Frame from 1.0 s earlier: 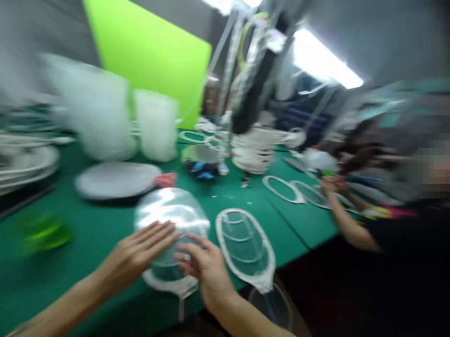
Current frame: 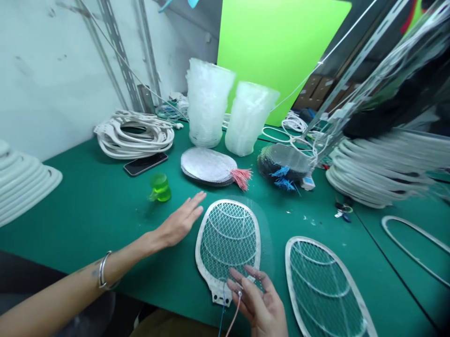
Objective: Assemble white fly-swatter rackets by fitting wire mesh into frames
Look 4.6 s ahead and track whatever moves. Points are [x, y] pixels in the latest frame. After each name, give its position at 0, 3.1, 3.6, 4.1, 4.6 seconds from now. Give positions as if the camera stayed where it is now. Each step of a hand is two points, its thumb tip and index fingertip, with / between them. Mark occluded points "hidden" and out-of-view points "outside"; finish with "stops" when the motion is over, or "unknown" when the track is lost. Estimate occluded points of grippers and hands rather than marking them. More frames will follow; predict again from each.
left hand: [205, 210]/[208, 195] [238, 241]/[243, 225] [240, 243]/[244, 220] [230, 244]/[229, 216] [224, 262]/[226, 221]
right hand: [246, 271]/[249, 269] [227, 280]/[221, 305] [245, 240]/[247, 231] [228, 247]/[240, 210] [220, 277]/[228, 223]

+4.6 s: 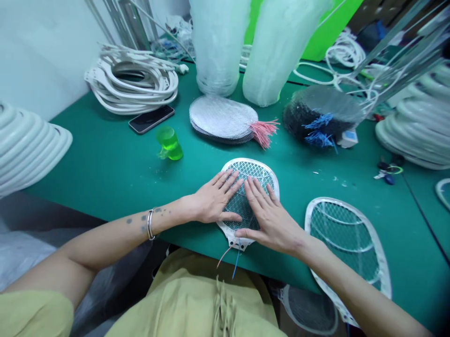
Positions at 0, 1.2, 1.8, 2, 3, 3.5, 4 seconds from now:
white racket frame half with mesh: [347, 253] [347, 253] [347, 253] [347, 253] [347, 253] [355, 260] [415, 224]
left hand: [242, 218]/[243, 180] [234, 274]/[234, 270] [236, 271]/[239, 270] [240, 198]/[245, 178] [262, 205]/[250, 170] [259, 205]/[252, 171] [300, 165]/[283, 162]
right hand: [238, 231]/[247, 182] [236, 238]/[239, 190] stops

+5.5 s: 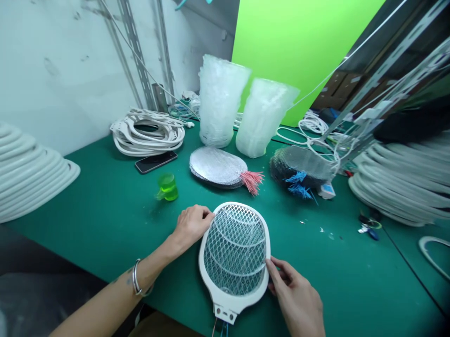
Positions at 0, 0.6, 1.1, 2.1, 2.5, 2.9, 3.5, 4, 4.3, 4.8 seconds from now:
small green squeeze bottle: [167, 187] [167, 187] [167, 187] [167, 187] [167, 187] [167, 183] [222, 294] [202, 248] [210, 208] [239, 187]
left hand: [214, 213]/[213, 220] [213, 213]/[208, 219] [217, 234]/[224, 209] [210, 267]/[222, 210] [260, 293]/[266, 250] [183, 188]/[168, 168] [234, 321]/[236, 276] [211, 264]/[211, 232] [222, 222]/[217, 195] [249, 201]/[245, 178]
right hand: [269, 257]/[267, 263] [270, 258]/[271, 265] [249, 276]/[264, 240] [243, 295]/[259, 236] [241, 296]/[256, 238] [242, 294]/[256, 237] [240, 295]/[256, 236] [240, 298]/[256, 236] [240, 299]/[256, 237] [243, 302]/[256, 239]

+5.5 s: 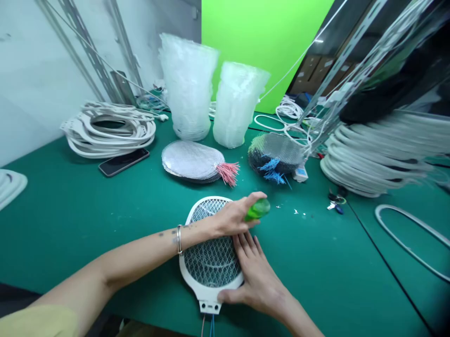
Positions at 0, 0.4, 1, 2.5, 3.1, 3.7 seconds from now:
white racket frame half with mesh: hidden hidden hidden hidden [225, 260] [211, 261]
white racket frame half with mesh: [212, 246] [212, 246] [212, 246] [212, 246] [225, 258] [210, 259]
small green squeeze bottle: [257, 209] [220, 197] [260, 253] [130, 191] stops
left hand: [259, 220]/[264, 194] [235, 205]/[222, 177] [264, 275]/[271, 239] [165, 219]/[156, 197] [216, 233]/[222, 202] [224, 240]/[221, 239]
right hand: [218, 300]/[235, 231] [232, 267]/[232, 229] [252, 236]/[239, 229] [242, 263]/[249, 239] [252, 242]/[271, 203] [239, 258]/[237, 240]

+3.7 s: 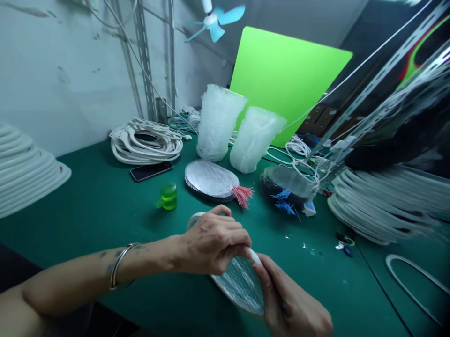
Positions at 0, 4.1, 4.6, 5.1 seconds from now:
white racket frame half with mesh: [237, 269] outside stops
white oval racket frame: hidden [158, 111] [179, 145] [212, 251]
white oval racket frame: hidden hidden [286, 202] [264, 266]
left hand: [251, 253]/[246, 253] [165, 119]/[162, 115] [152, 135]/[165, 166] [191, 245]/[201, 255]

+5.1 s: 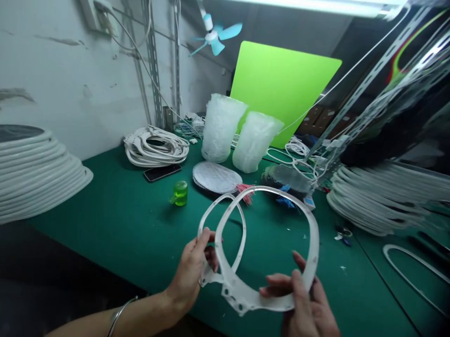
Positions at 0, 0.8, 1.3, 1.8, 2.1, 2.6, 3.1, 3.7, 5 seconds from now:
white oval racket frame: [222, 236] [196, 238] stops
white oval racket frame: [267, 248] [272, 276] [266, 268] [258, 258] stops
diamond wire mesh with blue wire: hidden hidden hidden [295, 175] [297, 171] [290, 174] [283, 261] [265, 257] [257, 253]
left hand: [206, 227]/[214, 238] [217, 259]/[226, 235] [238, 271]/[250, 247] [288, 174]/[284, 177] [304, 163]/[297, 171] [274, 177]/[268, 176] [253, 306]/[249, 249] [238, 242]/[233, 216] [253, 262]/[259, 244]
right hand: [303, 266]/[302, 255] [255, 303]/[276, 272] unknown

